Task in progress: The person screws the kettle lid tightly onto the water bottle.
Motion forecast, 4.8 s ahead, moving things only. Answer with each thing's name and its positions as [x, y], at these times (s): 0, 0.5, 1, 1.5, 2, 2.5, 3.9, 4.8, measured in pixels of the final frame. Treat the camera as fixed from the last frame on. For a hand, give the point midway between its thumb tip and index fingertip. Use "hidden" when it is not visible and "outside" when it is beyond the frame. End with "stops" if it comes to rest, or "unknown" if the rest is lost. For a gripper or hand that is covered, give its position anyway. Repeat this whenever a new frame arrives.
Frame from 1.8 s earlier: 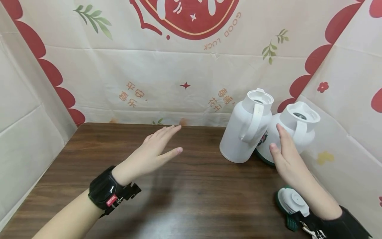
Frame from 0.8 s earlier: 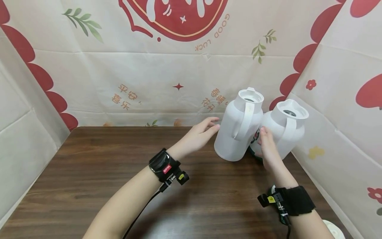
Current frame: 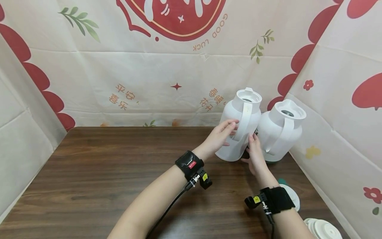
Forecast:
tall white thermos jug: [237, 126] [237, 127] [238, 127] [237, 127] [236, 127] [230, 128] [198, 129] [184, 142]
left hand: [243, 122] [250, 122] [251, 124] [251, 124] [249, 125] [243, 126] [213, 142] [197, 156]
right hand: [260, 132] [257, 132] [257, 133] [256, 133] [255, 134] [249, 134] [218, 139] [205, 151]

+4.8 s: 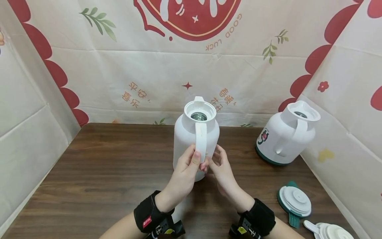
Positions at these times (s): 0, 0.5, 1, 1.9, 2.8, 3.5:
left hand: [209, 154] [207, 156] [206, 157] [207, 156] [211, 157] [204, 162]
right hand: [215, 150] [214, 153] [214, 154] [213, 153] [234, 159] [287, 173]

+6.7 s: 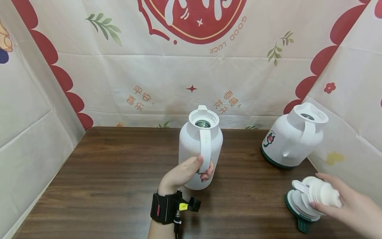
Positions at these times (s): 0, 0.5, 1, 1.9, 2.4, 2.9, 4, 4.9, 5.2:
white screw lid with lever: [319, 195] [286, 157] [268, 137] [255, 101] [243, 90] [237, 87] [221, 100] [209, 110] [207, 111]
right hand: [320, 187] [286, 153] [266, 133] [249, 95] [240, 84] [234, 81] [221, 100] [212, 111] [211, 114]

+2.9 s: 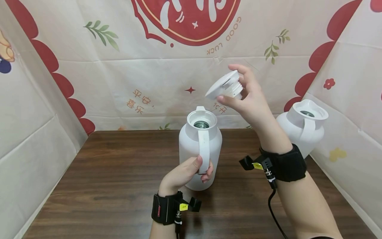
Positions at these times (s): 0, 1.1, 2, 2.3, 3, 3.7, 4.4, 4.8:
white screw lid with lever: [226, 87] [214, 100] [204, 110] [204, 112] [202, 114] stops
right hand: [230, 81] [218, 100] [209, 112] [209, 115] [208, 117] [210, 118] [211, 110] [204, 110]

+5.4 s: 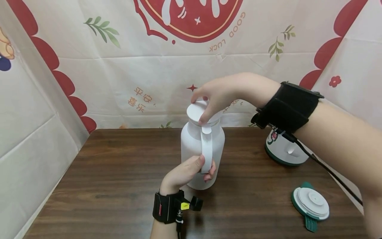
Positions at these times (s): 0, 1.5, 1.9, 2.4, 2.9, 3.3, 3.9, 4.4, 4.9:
right hand: [203, 114] [203, 114] [203, 113] [201, 109] [203, 106] [204, 115] [204, 116] [207, 115] [207, 114]

